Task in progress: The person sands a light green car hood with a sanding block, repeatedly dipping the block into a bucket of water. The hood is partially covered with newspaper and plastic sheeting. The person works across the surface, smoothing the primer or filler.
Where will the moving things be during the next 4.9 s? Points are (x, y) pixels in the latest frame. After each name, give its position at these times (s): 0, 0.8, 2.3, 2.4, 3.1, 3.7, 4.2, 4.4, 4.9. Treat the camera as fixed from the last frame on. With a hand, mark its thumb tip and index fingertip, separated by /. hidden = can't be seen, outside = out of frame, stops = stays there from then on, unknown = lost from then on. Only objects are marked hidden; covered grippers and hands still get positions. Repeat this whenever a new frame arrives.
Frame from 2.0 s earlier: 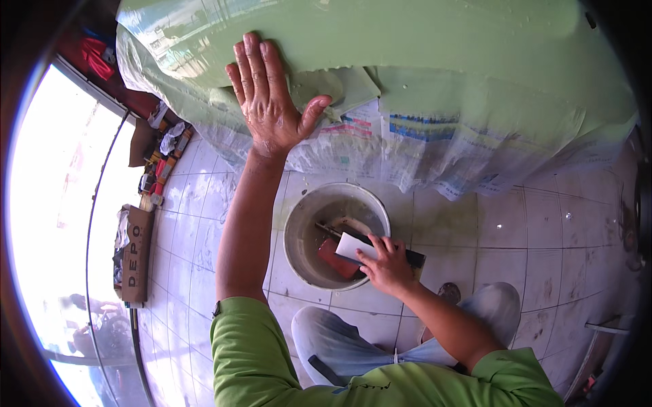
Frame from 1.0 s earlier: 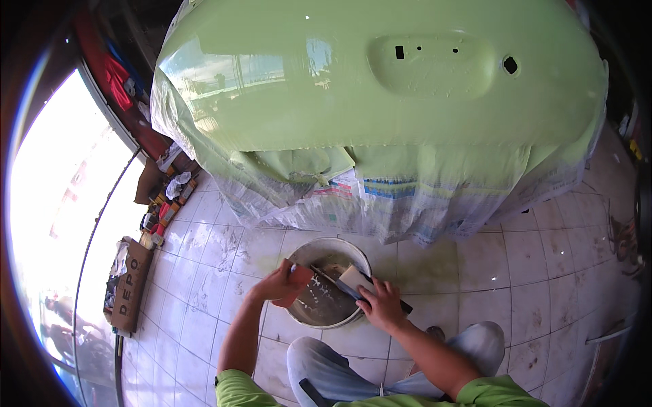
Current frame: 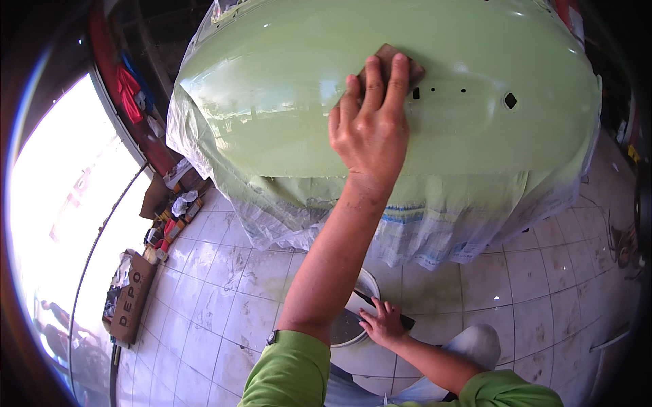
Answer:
white sanding block with black sandpaper: (378, 309) (378, 315) (371, 319) (370, 319) (367, 318) (371, 316) (369, 311) (375, 297) (402, 136)
red-orange sponge: (385, 75) (298, 116) (331, 285) (323, 284) (309, 168) (329, 286) (313, 301) (300, 305) (300, 306)
left hand: (374, 90)/(389, 53) (294, 121)/(280, 101) (325, 286)/(317, 278) (317, 287)/(308, 281) (302, 163)/(276, 160) (329, 292)/(320, 286) (326, 301)/(320, 304) (318, 303)/(313, 306) (331, 277)/(327, 276)
right hand: (361, 323)/(360, 312) (363, 325)/(363, 313) (355, 325)/(357, 313) (356, 325)/(357, 313) (357, 325)/(353, 312) (361, 327)/(358, 318) (350, 326)/(347, 320) (368, 322)/(358, 319) (420, 148)/(381, 154)

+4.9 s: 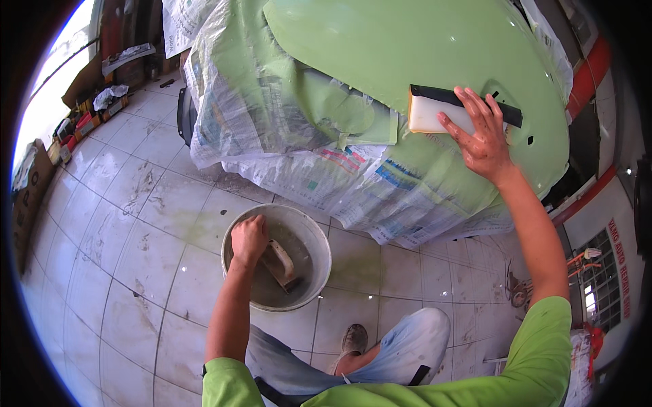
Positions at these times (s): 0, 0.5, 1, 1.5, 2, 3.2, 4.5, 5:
white sanding block with black sandpaper: (461, 112) (319, 27) (308, 44) (312, 51) (336, 69) (286, 57) (464, 121) (461, 137)
left hand: (267, 224)/(261, 222) (275, 199)/(254, 213) (273, 203)/(261, 208) (270, 204)/(258, 208) (271, 204)/(260, 208) (271, 203)/(260, 210) (276, 202)/(263, 209) (273, 204)/(257, 212)
right hand: (463, 129)/(438, 114) (303, 49)/(283, 36) (297, 52)/(278, 36) (322, 60)/(294, 54) (351, 76)/(311, 81) (297, 64)/(277, 56) (446, 136)/(440, 115) (450, 148)/(445, 133)

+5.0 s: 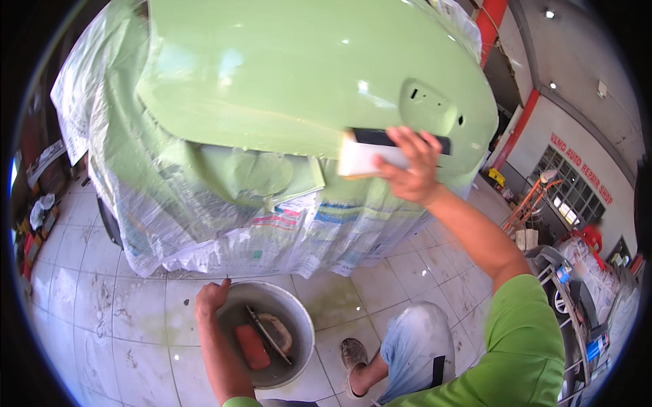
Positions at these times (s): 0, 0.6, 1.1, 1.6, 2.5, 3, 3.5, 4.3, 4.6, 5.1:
white sanding block with black sandpaper: (389, 152) (397, 145) (270, 121) (188, 96) (230, 235) (205, 393) (225, 376) (151, 50) (268, 35) (245, 16)
left hand: (229, 280)/(218, 293) (232, 279)/(222, 287) (230, 280)/(221, 289) (221, 283)/(212, 292) (211, 288)/(219, 284) (171, 400)/(173, 373) (185, 382)/(192, 365) (157, 34)/(126, 45) (285, 34)/(240, 24) (272, 23)/(234, 1)
right hand: (382, 167)/(372, 155) (385, 157)/(369, 151) (275, 148)/(238, 148) (191, 112)/(167, 103) (225, 264)/(204, 239) (228, 360)/(231, 367) (170, 315)/(213, 310) outside outside outside

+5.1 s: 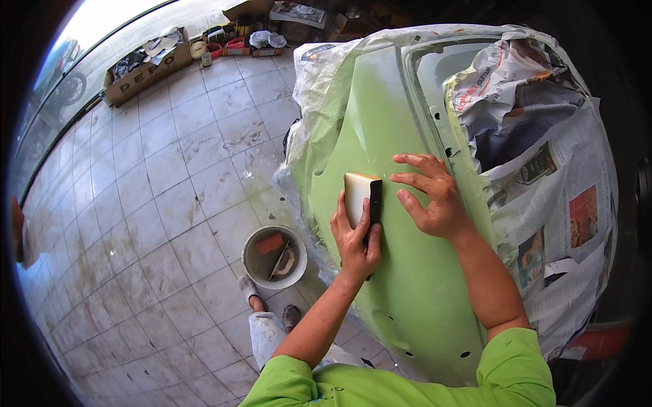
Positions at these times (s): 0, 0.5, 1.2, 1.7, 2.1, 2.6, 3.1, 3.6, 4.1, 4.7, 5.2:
white sanding block with black sandpaper: (362, 214) (358, 191) (331, 134) (338, 140) (329, 123) (339, 135) (404, 263) (408, 280) (391, 263) (363, 217) (332, 147)
left hand: (375, 226)/(369, 198) (372, 207)/(370, 179) (348, 131)/(337, 105) (356, 144)/(343, 116) (345, 124)/(334, 98) (358, 133)/(348, 108) (413, 281)/(420, 262) (420, 296)/(422, 278) (404, 277)/(398, 255) (378, 212)/(364, 190) (340, 136)/(328, 117)
right hand: (401, 196)/(396, 183) (402, 197)/(395, 185) (399, 192)/(392, 177) (413, 180)/(405, 155) (428, 173)/(409, 140) (429, 179)/(412, 140) (449, 170)/(423, 137) (445, 167)/(417, 138) (437, 168)/(412, 140) (426, 170)/(406, 148) (405, 178)/(396, 159)

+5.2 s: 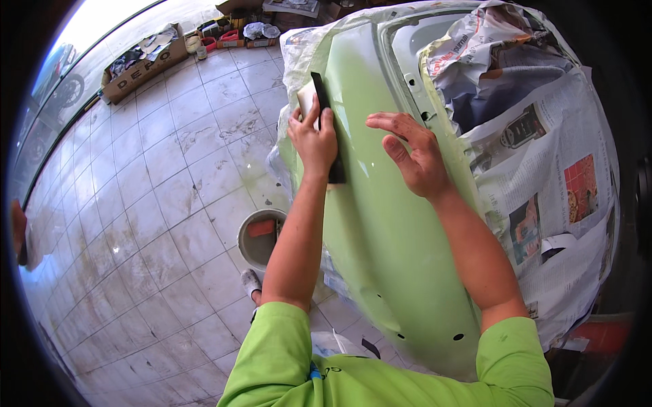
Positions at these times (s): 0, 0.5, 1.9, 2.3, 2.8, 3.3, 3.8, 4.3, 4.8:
white sanding block with black sandpaper: (320, 122) (332, 139) (355, 189) (317, 131) (317, 146) (317, 171) (320, 184) (332, 214) (319, 179)
left hand: (327, 111)/(316, 94) (340, 130)/(329, 111) (354, 162)/(340, 144) (318, 117)/(306, 105) (326, 138)/(313, 122) (327, 165)/(314, 148) (333, 190)/(322, 171) (345, 224)/(338, 205) (333, 186)/(324, 166)
right hand: (380, 138)/(373, 123) (384, 143)/(379, 130) (390, 137)/(377, 128) (383, 129)/(368, 122) (392, 125)/(372, 121) (409, 124)/(385, 117) (425, 128)/(401, 116) (432, 130)/(405, 118) (433, 121)/(404, 112)

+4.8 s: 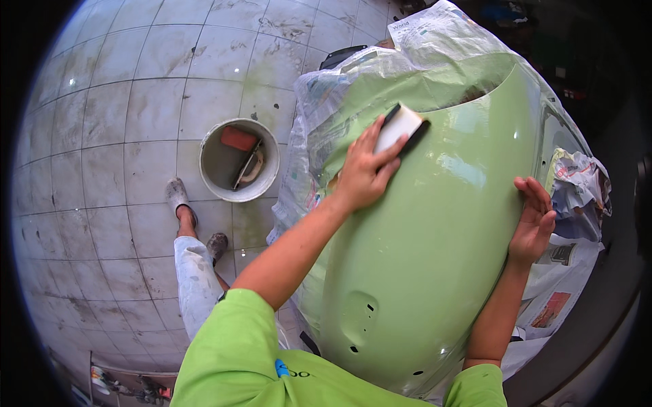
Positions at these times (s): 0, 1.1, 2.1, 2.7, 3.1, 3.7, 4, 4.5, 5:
white sanding block with black sandpaper: (387, 144) (360, 144) (379, 141) (376, 222) (337, 126) (245, 112) (258, 140) (237, 135) (231, 139)
left hand: (395, 163)/(406, 137) (370, 148)/(370, 122) (386, 155)/(398, 129) (385, 244)/(394, 215) (347, 110)/(356, 114) (276, 86)/(275, 70) (315, 127)/(313, 121) (445, 2)/(444, 16) (500, 133)/(511, 181)
right hand: (557, 212)/(533, 176) (559, 198)/(529, 164) (565, 207)/(536, 170) (552, 219)/(523, 183) (527, 198)/(513, 182) (289, 81)/(281, 99) (300, 120)/(296, 123) (264, 142)/(257, 152) (241, 151)/(227, 158)

